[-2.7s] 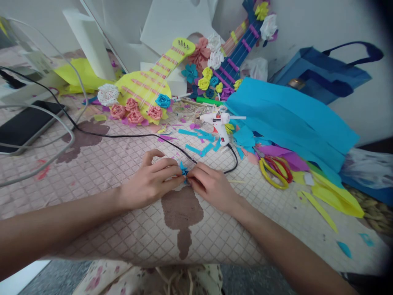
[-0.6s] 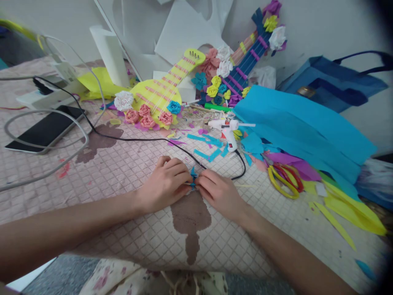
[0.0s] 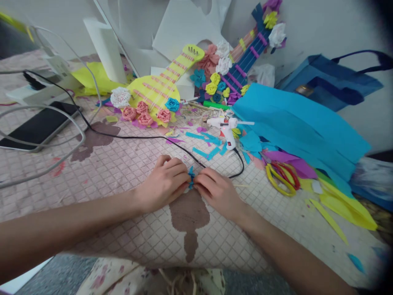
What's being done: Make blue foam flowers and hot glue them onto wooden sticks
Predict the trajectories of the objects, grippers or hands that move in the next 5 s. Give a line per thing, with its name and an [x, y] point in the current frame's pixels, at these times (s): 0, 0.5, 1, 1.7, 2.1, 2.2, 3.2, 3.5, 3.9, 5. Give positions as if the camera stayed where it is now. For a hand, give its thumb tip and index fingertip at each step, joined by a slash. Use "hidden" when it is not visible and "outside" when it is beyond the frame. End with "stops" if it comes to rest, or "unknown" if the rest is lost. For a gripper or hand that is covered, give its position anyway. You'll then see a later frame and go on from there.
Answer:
thin wooden stick: [219, 184] [220, 184] [220, 184] [219, 184] [219, 187] [219, 187] [219, 186] [220, 187] [221, 187] [265, 172]
right hand: [204, 185]/[202, 187] [204, 184]/[202, 189] [203, 185]/[202, 188] [203, 185]/[202, 189] [202, 186]/[201, 191] [202, 186]/[201, 192] [204, 186]/[203, 191] [203, 187]/[203, 193] [211, 187]/[212, 191] [265, 164]/[266, 166]

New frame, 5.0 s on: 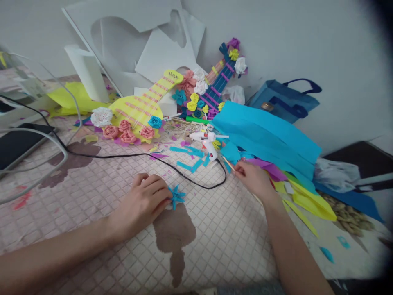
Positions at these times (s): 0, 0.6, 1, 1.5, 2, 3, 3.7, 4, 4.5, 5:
small blue foam flower: [176, 196] [170, 199] [171, 199] [172, 202] [171, 203] [174, 203] stops
thin wooden stick: [244, 181] [234, 174] [224, 172] stops
white hot glue gun: [206, 140] [206, 140] [207, 140] [221, 170] [211, 194] [209, 204] [208, 204] [208, 203] [210, 203] [219, 196]
left hand: [178, 200]/[178, 203] [170, 202]/[171, 206] [170, 205]/[172, 206] [172, 208]/[175, 208] [172, 208]/[176, 207] [173, 210]/[177, 212] [174, 210]/[176, 209] [175, 211]/[176, 211] [177, 208]/[175, 210] [177, 207]/[179, 198]
right hand: [245, 173]/[246, 175] [233, 160]/[237, 159] [209, 149]/[213, 149] [223, 186]/[226, 184] [218, 210]/[229, 208] [216, 219]/[221, 215] [214, 218]/[222, 217] [214, 215]/[224, 216] [215, 215]/[226, 216] [221, 209]/[232, 209]

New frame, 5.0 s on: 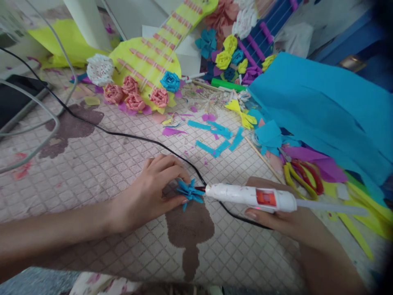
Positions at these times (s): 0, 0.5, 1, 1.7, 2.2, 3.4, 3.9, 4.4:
white hot glue gun: [255, 197] [264, 174] [254, 122] [251, 123] [254, 126] stops
left hand: [192, 196]/[196, 187] [192, 196]/[196, 188] [192, 195]/[196, 189] [193, 196]/[195, 187] [193, 196]/[194, 187] [194, 196]/[197, 203] [194, 196]/[199, 199] [187, 194]/[191, 182]
right hand: [250, 210]/[266, 212] [259, 188]/[260, 186] [254, 132]/[255, 131] [263, 138]/[266, 128] [229, 197]/[229, 199] [209, 197]/[207, 201] stops

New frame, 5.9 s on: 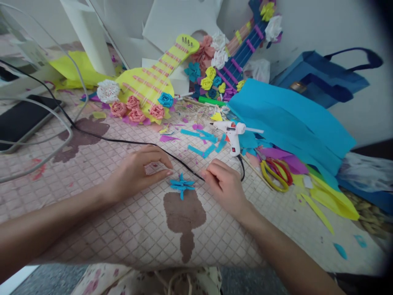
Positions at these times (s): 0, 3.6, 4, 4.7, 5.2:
gray charging cable: [71, 134] [71, 134] [2, 157] outside outside

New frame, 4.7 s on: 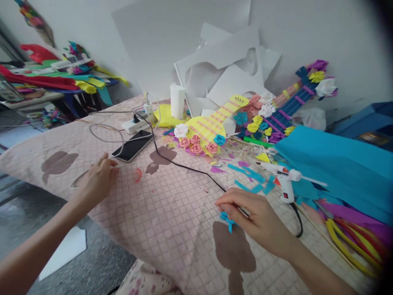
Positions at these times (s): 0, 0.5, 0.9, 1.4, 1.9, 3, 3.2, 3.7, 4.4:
gray charging cable: [76, 182] [70, 178] [70, 177] [68, 177] [68, 177] [74, 176] [74, 176] [74, 176] hidden
left hand: [124, 170]/[124, 168] [119, 163]/[118, 163] [120, 164]/[119, 165] [121, 164]/[118, 170] [119, 163]/[117, 169] [158, 175]/[157, 172] [188, 174]/[182, 180] [240, 175]/[226, 183] [233, 212]/[235, 216]
right hand: [233, 208]/[225, 212] [172, 172]/[173, 177] [136, 162]/[136, 163] [144, 162]/[121, 154] [142, 162]/[120, 154] [209, 203]/[193, 195] [251, 198]/[252, 196] [292, 205]/[314, 230] [295, 212]/[294, 216]

